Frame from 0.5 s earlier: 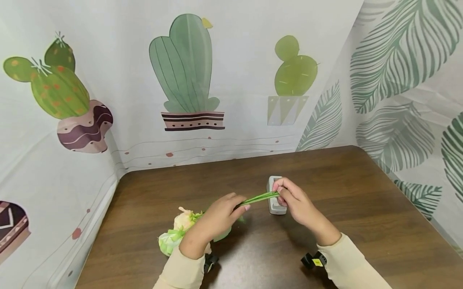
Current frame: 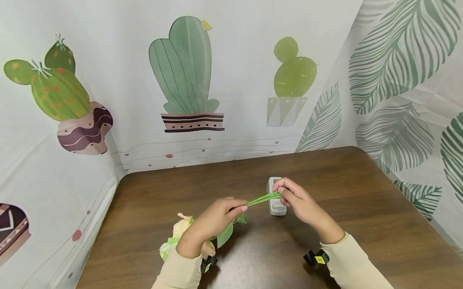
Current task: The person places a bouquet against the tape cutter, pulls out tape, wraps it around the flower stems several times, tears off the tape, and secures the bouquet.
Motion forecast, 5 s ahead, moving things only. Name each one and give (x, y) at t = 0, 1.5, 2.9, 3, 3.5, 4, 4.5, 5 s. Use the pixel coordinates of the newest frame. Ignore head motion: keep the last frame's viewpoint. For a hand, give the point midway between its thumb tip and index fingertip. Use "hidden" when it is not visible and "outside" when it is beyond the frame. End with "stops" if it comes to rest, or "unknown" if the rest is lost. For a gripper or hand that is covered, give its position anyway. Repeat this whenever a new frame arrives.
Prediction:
bouquet of peach and green flowers: (210, 225) (206, 218) (220, 216) (221, 215) (225, 213) stops
left hand: (243, 207) (248, 215) (264, 214) stops
right hand: (271, 190) (258, 215) (280, 215) (281, 215) (282, 205) (278, 202) stops

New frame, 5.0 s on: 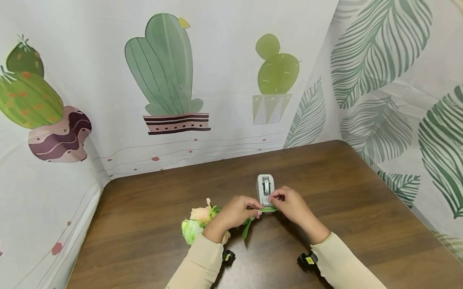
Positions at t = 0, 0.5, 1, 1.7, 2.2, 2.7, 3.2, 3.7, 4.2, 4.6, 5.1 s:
right hand: (265, 199) (265, 197) (269, 196) (264, 199) (267, 194) (269, 193) (269, 199) (269, 203) (269, 208) (270, 210) (270, 212)

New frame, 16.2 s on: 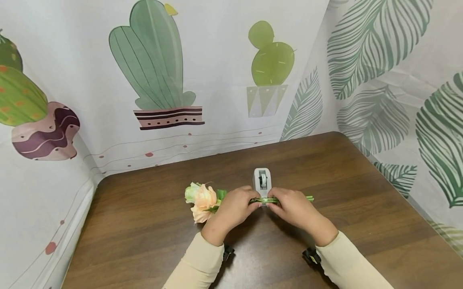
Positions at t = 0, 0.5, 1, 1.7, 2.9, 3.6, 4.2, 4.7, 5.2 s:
left hand: (256, 202) (255, 202) (256, 199) (257, 202) (257, 203) (257, 202) (254, 203) (257, 191) (255, 200)

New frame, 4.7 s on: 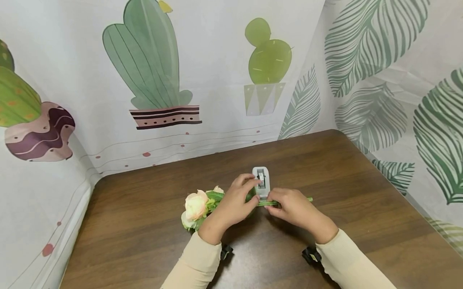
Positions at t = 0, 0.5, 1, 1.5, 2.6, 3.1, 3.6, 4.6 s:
left hand: (255, 190) (253, 199) (253, 204) (254, 205) (254, 203) (255, 201) (256, 204) (255, 205)

